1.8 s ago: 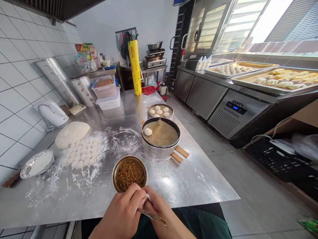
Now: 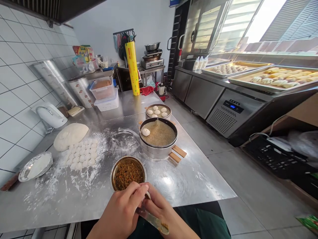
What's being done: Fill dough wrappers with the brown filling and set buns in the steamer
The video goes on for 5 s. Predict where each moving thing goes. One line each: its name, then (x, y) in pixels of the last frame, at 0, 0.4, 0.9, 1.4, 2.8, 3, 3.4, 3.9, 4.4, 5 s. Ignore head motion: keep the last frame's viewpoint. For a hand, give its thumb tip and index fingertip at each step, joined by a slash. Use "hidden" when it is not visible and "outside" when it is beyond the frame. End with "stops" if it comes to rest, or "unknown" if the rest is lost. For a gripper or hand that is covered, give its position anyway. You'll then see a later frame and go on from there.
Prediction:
flat metal filling spatula: (153, 221) (151, 218) (153, 217) (154, 220) (157, 224) (159, 226) (158, 228) (156, 227) (157, 225) (171, 213)
white filled dough bun: (147, 197) (147, 196) (147, 195) (148, 196) (150, 198) (151, 200) (151, 197) (152, 195) (155, 194) (164, 186)
left hand: (132, 203)/(146, 197) (132, 201)/(149, 193) (133, 200)/(149, 190) (132, 202)/(148, 193) (135, 203)/(148, 200) (135, 204)/(151, 195) (134, 204)/(150, 198) (136, 203)/(152, 197) (141, 201)/(155, 196) (150, 193)/(164, 192)
right hand: (143, 199)/(138, 202) (147, 192)/(137, 194) (148, 190)/(139, 197) (146, 192)/(140, 200) (149, 175)/(143, 194) (151, 174)/(145, 198) (150, 174)/(143, 196) (152, 174)/(142, 194) (154, 172)/(146, 191) (163, 166)/(155, 185)

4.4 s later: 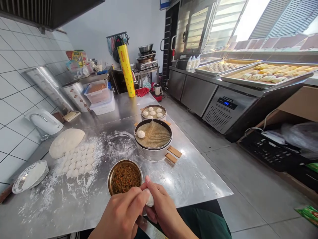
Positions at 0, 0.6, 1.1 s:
flat metal filling spatula: (151, 230) (165, 217) (171, 185)
white filled dough bun: (149, 198) (159, 189) (165, 174)
left hand: (135, 206)/(149, 200) (144, 197)/(158, 195) (159, 170)/(162, 174)
right hand: (148, 175)/(140, 195) (157, 168)/(150, 188) (175, 165)/(160, 178)

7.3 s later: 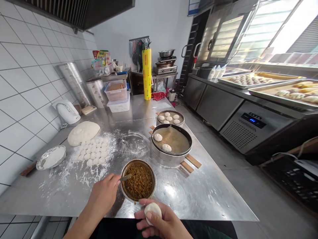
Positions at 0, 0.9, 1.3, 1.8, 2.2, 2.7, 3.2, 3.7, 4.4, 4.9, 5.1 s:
flat metal filling spatula: (125, 178) (127, 173) (134, 169) (136, 192) (136, 196) (135, 187) (144, 179) (145, 184) (144, 182) (149, 187) (148, 190)
round white dough wrapper: (153, 212) (159, 200) (159, 200) (165, 197) (163, 196) (165, 187) (149, 179) (153, 182) stops
left hand: (117, 180)/(122, 179) (120, 185)/(129, 177) (121, 178)/(131, 171) (121, 195)/(133, 190) (129, 194)/(136, 199) (132, 187)/(136, 187) (132, 194)/(141, 181) (131, 199)/(141, 189) (131, 198)/(139, 187) (135, 202)/(145, 191) (134, 203)/(145, 193)
right hand: (151, 209)/(141, 204) (156, 196)/(151, 192) (156, 198)/(151, 193) (163, 192)/(157, 190) (162, 191)/(156, 189) (166, 177)/(160, 175) (153, 168)/(147, 166) (157, 172)/(152, 171) (161, 173)/(155, 171) stops

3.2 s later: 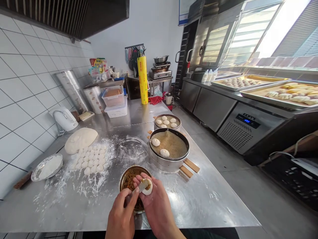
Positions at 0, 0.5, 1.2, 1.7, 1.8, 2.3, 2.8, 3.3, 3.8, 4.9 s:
flat metal filling spatula: (142, 187) (143, 192) (142, 190) (147, 195) (146, 198) (144, 199) (131, 196) (140, 198) (140, 201) hidden
round white dough wrapper: (147, 187) (151, 190) (153, 190) (153, 190) (152, 191) (151, 192) (166, 201) (167, 203) (169, 205) (175, 214)
left hand: (130, 203)/(139, 189) (130, 209)/(139, 197) (129, 208)/(138, 196) (134, 212)/(143, 199) (133, 213)/(144, 201) (135, 203)/(141, 199) (120, 198)/(129, 194) (132, 203)/(139, 201) (133, 202)/(142, 206) unknown
right hand: (150, 175)/(145, 173) (155, 179)/(150, 178) (159, 180)/(153, 178) (158, 179)/(152, 176) (158, 179)/(152, 178) (156, 180)/(149, 180) (170, 189)/(163, 187) (169, 191)/(165, 191) (171, 192)/(167, 193) (181, 200)/(171, 199)

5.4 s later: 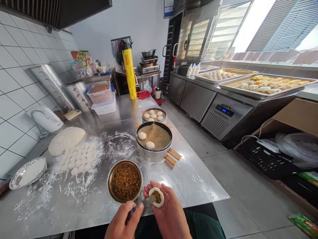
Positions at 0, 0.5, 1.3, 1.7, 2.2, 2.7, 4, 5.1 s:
flat metal filling spatula: hidden (131, 184) (133, 197) (149, 204) (148, 206) hidden (141, 216) (145, 216)
round white dough wrapper: (157, 197) (151, 198) (149, 197) (155, 198) (155, 198) (152, 200) (144, 206) (144, 202)
right hand: (162, 184)/(155, 183) (153, 184)/(147, 184) (149, 185)/(146, 184) (158, 186)/(153, 188) (159, 186)/(151, 188) (157, 186)/(148, 188) (142, 203)/(139, 186) (142, 198)/(139, 208)

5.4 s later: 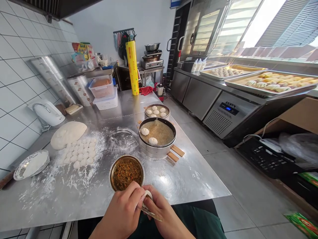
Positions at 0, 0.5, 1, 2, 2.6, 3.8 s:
flat metal filling spatula: (151, 214) (148, 212) (153, 210) (152, 211) (153, 213) (159, 219)
round white dough wrapper: (148, 197) (147, 198) (150, 195) (150, 194) (152, 194) (154, 192)
left hand: (141, 198)/(147, 196) (140, 196)/(146, 197) (142, 196)/(150, 191) (141, 196)/(150, 191) (137, 198)/(149, 192) (139, 202)/(154, 192)
right hand: (144, 195)/(140, 202) (146, 197)/(140, 193) (149, 193)/(141, 193) (151, 193)/(141, 193) (152, 191)/(142, 187) (152, 191)/(144, 193)

